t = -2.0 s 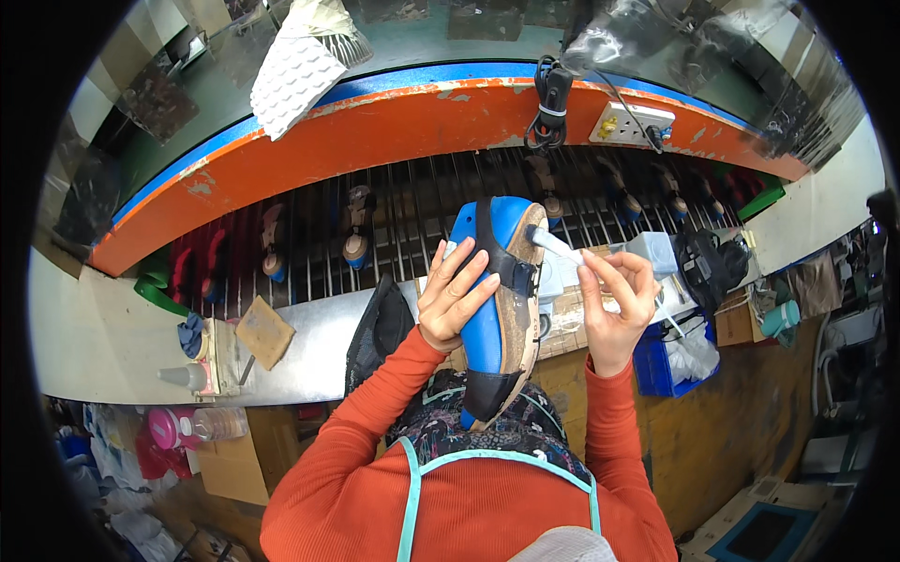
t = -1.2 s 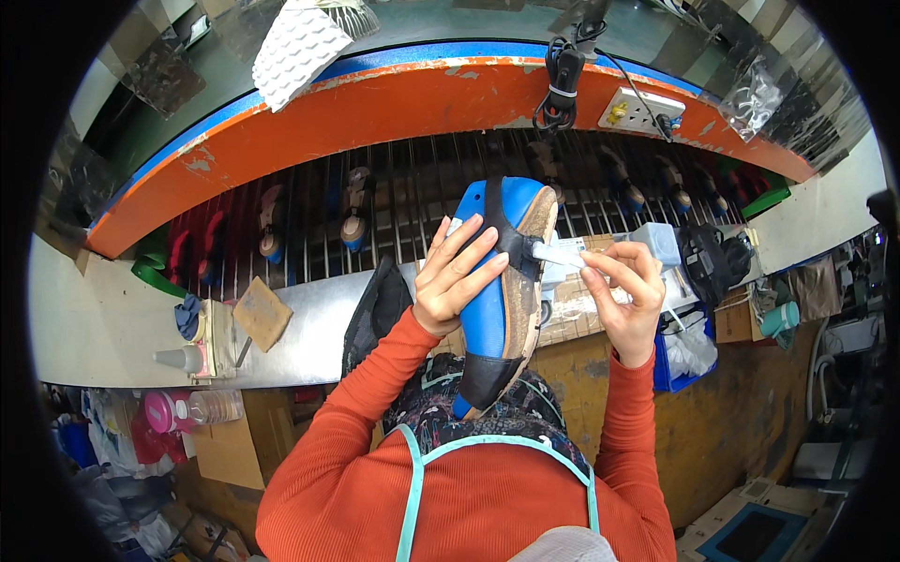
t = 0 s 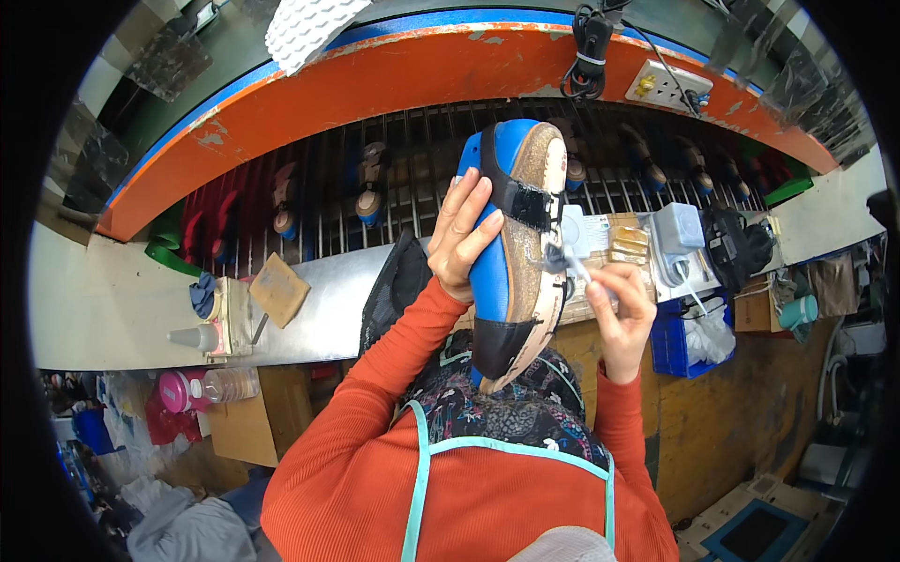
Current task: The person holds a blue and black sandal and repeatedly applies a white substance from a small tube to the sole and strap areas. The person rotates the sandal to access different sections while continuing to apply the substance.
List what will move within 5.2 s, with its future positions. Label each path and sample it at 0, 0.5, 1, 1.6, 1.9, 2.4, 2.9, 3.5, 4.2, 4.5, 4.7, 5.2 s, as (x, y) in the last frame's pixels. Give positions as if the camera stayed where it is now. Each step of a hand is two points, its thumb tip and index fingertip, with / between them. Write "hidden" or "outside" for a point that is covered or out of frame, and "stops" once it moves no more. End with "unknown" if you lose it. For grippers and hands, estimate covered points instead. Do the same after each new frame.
blue and black sandal on last: (515, 253) (512, 257) (507, 253) (504, 255) (499, 250) (501, 242) (509, 242) (526, 228) (542, 230) (542, 228) (544, 226) (550, 229)
small white glue brush: (575, 264) (563, 262) (560, 243) (555, 259) (551, 272) (554, 288) (577, 282) (581, 302) (590, 277) (586, 294) (583, 301) (593, 287)
left hand: (516, 231)/(499, 213) (513, 240)/(512, 223) (505, 240)/(513, 226) (503, 239)/(503, 224) (501, 234)/(498, 215) (504, 223)/(493, 201) (509, 219)/(494, 198) (524, 209)/(513, 184) (536, 210)/(535, 187) (539, 211)/(535, 181) (541, 210)/(535, 177) (544, 213)/(542, 175)
right hand: (585, 285)/(588, 269) (582, 286)/(589, 267) (581, 272)/(593, 253) (584, 276)/(585, 257) (578, 287)/(578, 269) (575, 302)/(578, 286) (590, 293)/(596, 278) (591, 321)/(594, 305) (602, 296)/(611, 281) (597, 310)/(602, 294) (591, 316)/(598, 301) (600, 305)/(607, 290)

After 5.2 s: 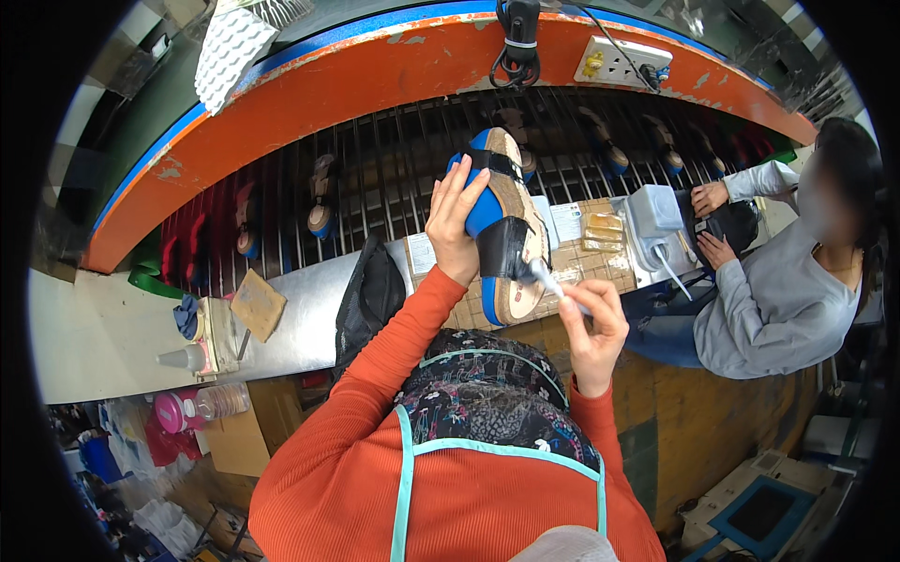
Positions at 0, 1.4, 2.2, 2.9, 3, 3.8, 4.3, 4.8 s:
blue and black sandal on last: (502, 225) (499, 246) (514, 273) (512, 288) (511, 287) (399, 263) (377, 263) (458, 263)
small white glue brush: (550, 281) (537, 280) (544, 262) (545, 268) (545, 273) (556, 293) (551, 297) (550, 259)
left hand: (497, 208)/(488, 171) (489, 233)/(485, 194) (483, 323)/(507, 277) (487, 352)/(525, 312) (488, 355)/(528, 314) (346, 257)/(413, 217) (322, 234)/(413, 220) (412, 225)/(462, 217)
right hand: (559, 299)/(565, 284) (550, 296)/(555, 278) (559, 274)/(559, 258) (560, 276)/(560, 259) (561, 275)/(559, 259) (567, 302)/(569, 301) (564, 299)/(562, 304) (560, 281)/(567, 268)

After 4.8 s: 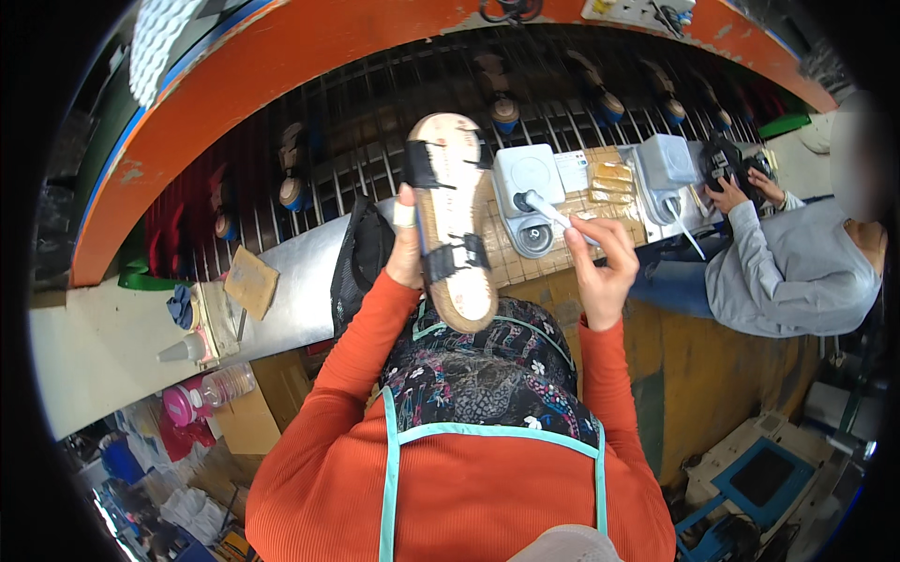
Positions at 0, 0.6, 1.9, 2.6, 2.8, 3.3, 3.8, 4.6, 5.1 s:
blue and black sandal on last: (451, 222) (480, 230) (493, 236) (477, 230) (476, 225) (476, 205) (468, 194) (457, 209) (457, 205)
small white glue brush: (553, 214) (520, 190) (563, 170) (533, 193) (527, 209) (526, 234) (521, 256) (539, 279) (528, 263)
left hand: (397, 185)/(454, 171) (463, 221)/(492, 198) (459, 178)/(520, 182) (460, 189)/(490, 206) (453, 181)/(488, 192) (451, 163)/(486, 167) (442, 148)/(479, 157) (442, 175)/(460, 160) (446, 169)/(465, 161)
right hand: (565, 237)/(572, 223) (547, 218)/(551, 197) (583, 205)/(586, 187) (561, 222)/(568, 200) (551, 230)/(559, 208) (551, 252)/(554, 232) (545, 272)/(548, 252) (563, 292)/(564, 276) (554, 275)/(556, 256)

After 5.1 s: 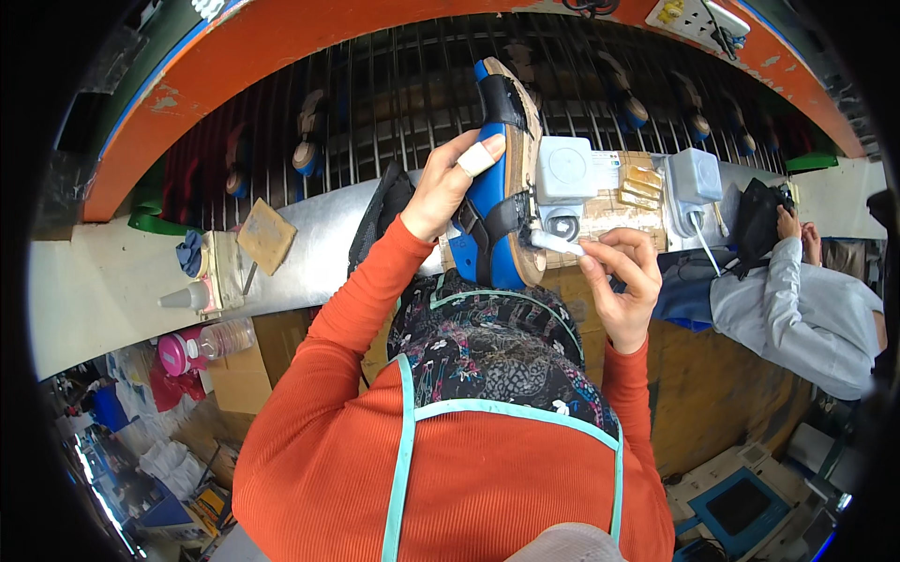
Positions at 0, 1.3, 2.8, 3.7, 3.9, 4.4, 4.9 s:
blue and black sandal on last: (501, 177) (482, 265) (410, 117) (393, 116) stops
blue and black sandal on last: (523, 70) (523, 70) (523, 70) (512, 113) (521, 114) (487, 205) (371, 169)
small white glue brush: (557, 244) (520, 247) (544, 155) (561, 97) (564, 88) (600, 247) (577, 237)
left hand: (495, 142)/(507, 140) (507, 209)/(557, 266) (389, 118)/(419, 114) (426, 140)/(447, 153) (456, 121)/(484, 141) (468, 238)/(473, 176) (409, 237)/(359, 132)
right hand: (580, 260)/(585, 241) (553, 236)/(546, 221) (553, 173)/(554, 162) (503, 104)/(515, 95) (537, 104)/(536, 105) (603, 265)/(601, 260) (586, 250)/(589, 249)

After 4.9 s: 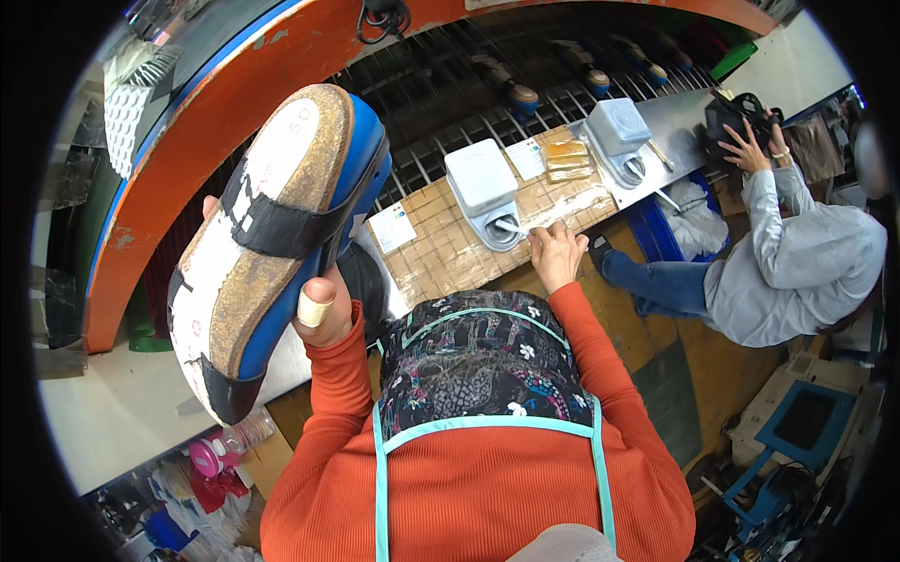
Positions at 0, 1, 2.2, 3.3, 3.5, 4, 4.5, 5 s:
blue and black sandal on last: (274, 246) (427, 209) (429, 218) (394, 203) (397, 203) (406, 205) (394, 199) (396, 200)
small white glue brush: (519, 230) (494, 211) (477, 155) (469, 233) (457, 212) (448, 164) (454, 215) (461, 236)
left hand: (309, 289)/(259, 221) (467, 226)/(394, 201) (438, 212)/(424, 216) (424, 190)/(374, 192) (424, 192)/(383, 195) (424, 196)/(395, 198) (414, 185)/(374, 184) (415, 179)/(371, 175)
right hand: (533, 238)/(534, 236) (521, 230)/(524, 208) (519, 165)/(511, 145) (497, 244)/(491, 225) (491, 229)/(485, 209) (492, 186)/(490, 162) (488, 226)/(485, 204) (490, 245)/(490, 223)

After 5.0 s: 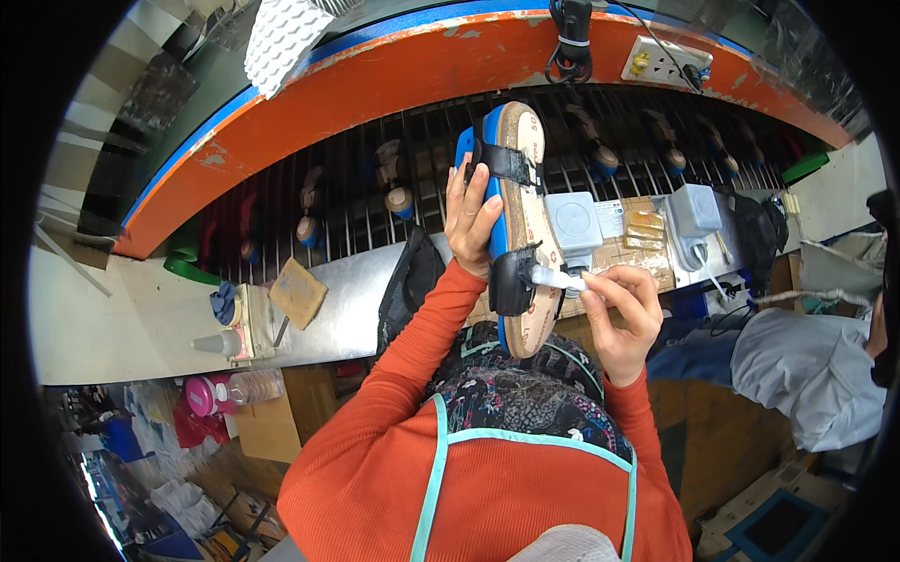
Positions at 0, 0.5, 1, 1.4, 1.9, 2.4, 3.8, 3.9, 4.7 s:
blue and black sandal on last: (512, 229) (519, 233) (522, 231) (522, 234) (520, 231) (514, 223) (520, 266) (516, 266) (489, 253)
small white glue brush: (558, 280) (559, 302) (576, 270) (576, 278) (581, 250) (574, 269) (544, 214) (542, 213) (585, 241)
left hand: (528, 214)/(498, 199) (533, 212)/(503, 187) (524, 210)/(510, 174) (514, 215)/(512, 175) (511, 212)/(513, 174) (509, 210)/(507, 162) (515, 338)/(542, 281) (510, 338)/(540, 284) (498, 320)/(525, 275)
right hand: (579, 294)/(588, 276) (580, 312)/(587, 297) (592, 293)/(594, 279) (593, 302)/(594, 287) (600, 272)/(604, 256) (586, 279)/(587, 265) (563, 221)/(561, 204) (561, 217)/(559, 201) (596, 251)/(593, 243)

